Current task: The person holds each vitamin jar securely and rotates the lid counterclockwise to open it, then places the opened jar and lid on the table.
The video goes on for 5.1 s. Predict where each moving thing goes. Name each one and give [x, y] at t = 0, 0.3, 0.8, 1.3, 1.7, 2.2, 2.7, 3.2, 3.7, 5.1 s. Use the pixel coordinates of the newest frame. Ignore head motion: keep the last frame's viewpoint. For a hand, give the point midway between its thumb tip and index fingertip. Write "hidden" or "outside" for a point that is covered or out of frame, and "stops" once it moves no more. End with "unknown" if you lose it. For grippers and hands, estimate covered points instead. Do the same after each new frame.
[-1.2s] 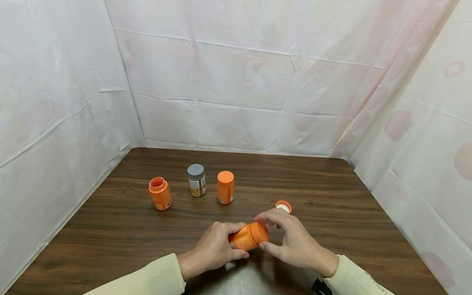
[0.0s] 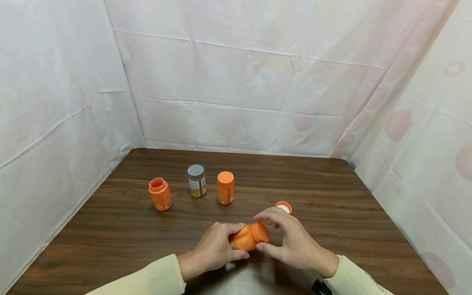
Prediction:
right hand: [255, 234] [256, 231] [256, 233] [257, 235] [258, 236] [260, 236] [255, 233] [257, 236] [257, 238] [266, 235]

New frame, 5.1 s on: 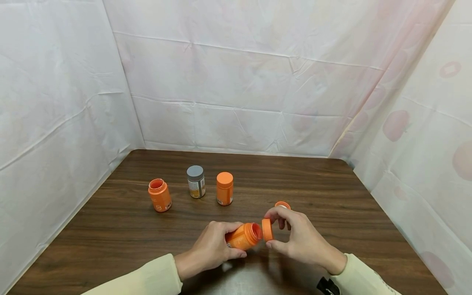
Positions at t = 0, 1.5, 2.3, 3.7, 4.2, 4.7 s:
orange vitamin jar: [243, 237] [240, 236] [239, 235] [229, 229] [227, 228] [225, 228]
orange jar lid: [267, 229] [273, 227] [279, 221] [293, 210] [297, 204] [299, 204]
left hand: [248, 246] [244, 245] [242, 244] [230, 236] stops
right hand: [266, 235] [272, 231] [278, 225] [294, 214] [299, 208] [301, 207]

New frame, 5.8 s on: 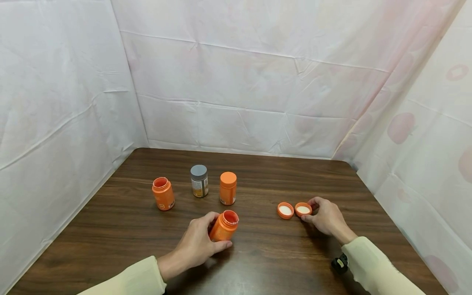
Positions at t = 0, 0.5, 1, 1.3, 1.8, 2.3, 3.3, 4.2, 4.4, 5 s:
orange vitamin jar: [224, 226] [223, 225] [216, 221] [211, 219] [205, 217] [197, 214] [173, 208] [158, 207] stops
left hand: [227, 233] [225, 233] [218, 227] [213, 225] [207, 223] [199, 220] [173, 212] [157, 211] stops
right hand: [306, 214] [307, 213] [304, 205] [300, 203] [293, 204] [285, 211] [278, 215] stops

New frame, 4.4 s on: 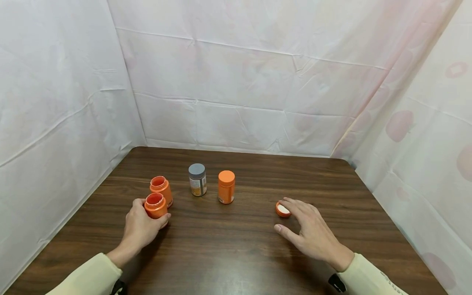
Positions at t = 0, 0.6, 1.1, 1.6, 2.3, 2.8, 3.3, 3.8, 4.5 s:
left hand: [154, 211] [155, 209] [158, 194] [177, 192] [192, 190] [194, 186] [194, 182] stops
right hand: [276, 216] [277, 216] [277, 217] [277, 217] [276, 219] [275, 221] [274, 223] [273, 223] [271, 227]

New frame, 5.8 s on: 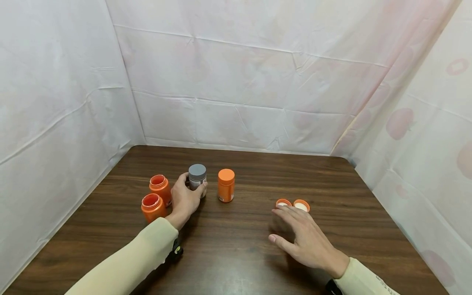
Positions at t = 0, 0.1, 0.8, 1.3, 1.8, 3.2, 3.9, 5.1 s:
vitamin jar with gray lid: [198, 179] [198, 179] [201, 185] [204, 190] [209, 198] [235, 216] [246, 223] [250, 228]
left hand: [196, 178] [196, 179] [199, 186] [203, 192] [209, 199] [237, 220] [247, 228] [251, 233]
right hand: [271, 226] [271, 226] [271, 225] [271, 225] [272, 224] [269, 223] [267, 224] [255, 226]

